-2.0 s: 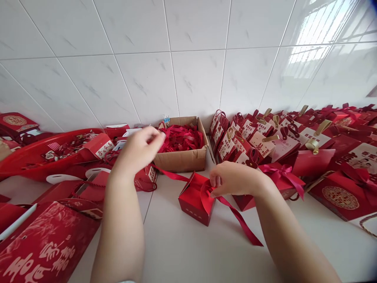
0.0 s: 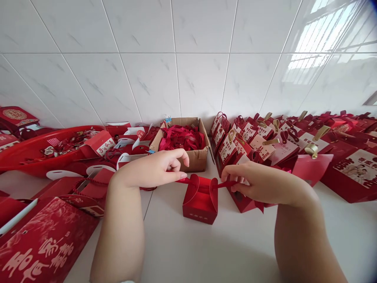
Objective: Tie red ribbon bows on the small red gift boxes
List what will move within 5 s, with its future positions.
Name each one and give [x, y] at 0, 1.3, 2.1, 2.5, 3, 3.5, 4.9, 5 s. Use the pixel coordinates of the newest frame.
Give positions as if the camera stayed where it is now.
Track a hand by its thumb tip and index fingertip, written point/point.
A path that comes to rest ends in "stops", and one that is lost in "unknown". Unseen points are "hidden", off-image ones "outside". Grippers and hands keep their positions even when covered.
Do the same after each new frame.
small red gift box: [200, 200] [200, 201] [201, 203] [205, 209] [203, 210] [204, 211] stops
red satin ribbon: [201, 184] [203, 182] [203, 185] [204, 187] [205, 189] [206, 192] [217, 179] [217, 180]
left hand: [185, 175]/[184, 169] [151, 140]/[158, 128] [150, 122]/[151, 114] [164, 133]/[171, 128] [173, 136]/[178, 133] [170, 128]/[175, 129] [205, 124]/[183, 124] [210, 141]/[185, 130]
right hand: [238, 185]/[226, 185] [249, 144]/[242, 146] [257, 140]/[259, 145] [257, 148]/[256, 149] [261, 142]/[261, 142] [263, 137]/[263, 138] [234, 124]/[235, 139] [234, 126]/[235, 139]

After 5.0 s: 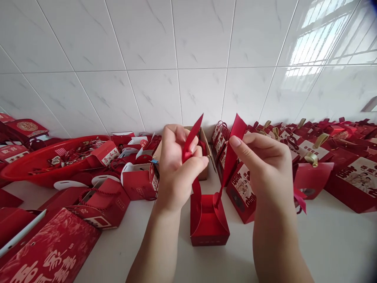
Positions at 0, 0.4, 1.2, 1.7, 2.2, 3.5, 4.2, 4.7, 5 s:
red satin ribbon: [218, 193] [217, 195] [215, 198] [216, 197] [218, 196] [220, 197] [234, 172] [235, 176] [236, 176]
left hand: [211, 155]/[188, 146] [202, 133]/[201, 139] [204, 141]/[202, 141] [199, 139]/[199, 138] [203, 138]/[203, 141] [200, 138]/[201, 142] [222, 211]/[216, 209] [216, 213]/[220, 210] [219, 213]/[219, 209]
right hand: [233, 141]/[234, 153] [235, 141]/[237, 155] [236, 139]/[239, 155] [234, 141]/[236, 155] [229, 144]/[230, 155] [231, 143]/[234, 156] [234, 147]/[241, 160] [238, 145]/[243, 157] [240, 144]/[246, 157]

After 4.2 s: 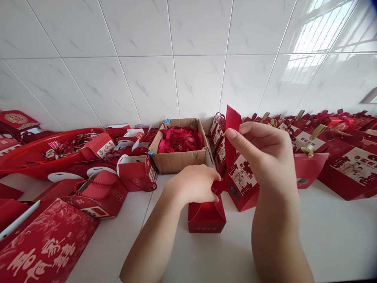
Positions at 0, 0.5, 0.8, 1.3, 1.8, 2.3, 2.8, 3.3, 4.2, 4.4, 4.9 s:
red satin ribbon: [228, 161] [230, 165] [231, 165] [223, 183] [220, 184] [218, 186] [219, 186] [219, 186] [210, 146] [210, 146] [203, 166]
left hand: [216, 200]/[211, 198] [211, 202]/[215, 199] [213, 201]/[213, 198] [205, 138]/[209, 146] [194, 123]/[195, 123] [193, 123]/[191, 124] [190, 121]/[190, 125] [193, 123]/[193, 126] [218, 146]/[204, 116] [216, 152]/[212, 139] [201, 160]/[190, 171]
right hand: [228, 134]/[235, 147] [232, 131]/[237, 144] [234, 131]/[240, 144] [234, 130]/[236, 141] [236, 128]/[243, 146] [234, 126]/[237, 142] [240, 126]/[245, 144] [239, 126]/[240, 142] [217, 139]/[207, 153] [218, 134]/[208, 149] [209, 163]/[207, 171]

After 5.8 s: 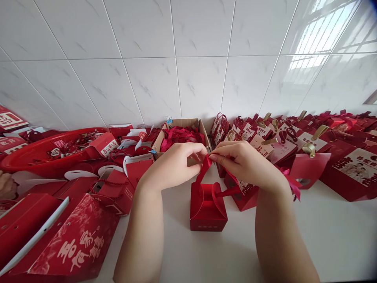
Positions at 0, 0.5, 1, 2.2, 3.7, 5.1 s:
red satin ribbon: [207, 163] [205, 155] [203, 157] [207, 176] [208, 187] [210, 192]
left hand: [199, 165]/[208, 164] [195, 158]/[201, 154] [186, 153]/[185, 155] [173, 171]/[171, 172] [153, 173]/[149, 175] [143, 176]/[139, 178]
right hand: [213, 156]/[220, 168] [218, 151]/[225, 165] [225, 153]/[249, 161] [252, 176]/[251, 183] [285, 175]/[283, 184] [290, 188]/[289, 197]

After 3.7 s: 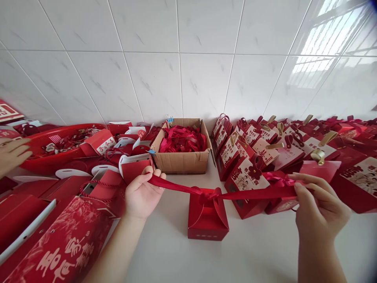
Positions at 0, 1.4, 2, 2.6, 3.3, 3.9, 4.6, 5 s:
small red gift box: [207, 215] [207, 214] [210, 206] [212, 206] [211, 207] [221, 225] [231, 235] [205, 223]
red satin ribbon: [209, 194] [210, 199] [213, 195] [215, 196] [214, 196] [224, 207] [235, 214] [213, 215]
left hand: [150, 176]/[146, 178] [138, 179]/[135, 180] [149, 175]/[145, 175] [151, 174]/[148, 174] [147, 172]/[145, 171] [212, 134]/[202, 138] [229, 114]/[215, 130] [195, 182]/[186, 180]
right hand: [294, 185]/[292, 195] [298, 199]/[297, 208] [310, 209]/[304, 213] [310, 221]/[302, 224] [322, 218]/[314, 223] [280, 129]/[284, 131] [298, 101]/[285, 121] [281, 201]/[289, 212]

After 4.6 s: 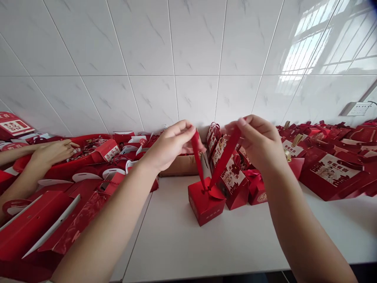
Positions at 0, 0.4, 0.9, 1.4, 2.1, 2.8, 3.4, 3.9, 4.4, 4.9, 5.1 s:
small red gift box: [206, 201] [195, 207] [194, 206] stops
red satin ribbon: [208, 188] [199, 197] [196, 198] [198, 196] [197, 197] [195, 197] stops
left hand: [202, 129]/[195, 138] [187, 177]/[181, 176] [193, 198]/[190, 194] [194, 199]/[194, 194] [191, 195]/[187, 199] [186, 197]/[189, 196] [186, 200]/[184, 204] [186, 203]/[183, 209] stops
right hand: [239, 121]/[237, 131] [238, 180]/[245, 189] [207, 206]/[207, 204] [207, 199]/[203, 199] [206, 200]/[202, 198] [203, 203]/[199, 195] [202, 202]/[198, 195] [201, 203]/[197, 195] [202, 201]/[202, 204] [207, 195]/[208, 200] [207, 195]/[208, 200]

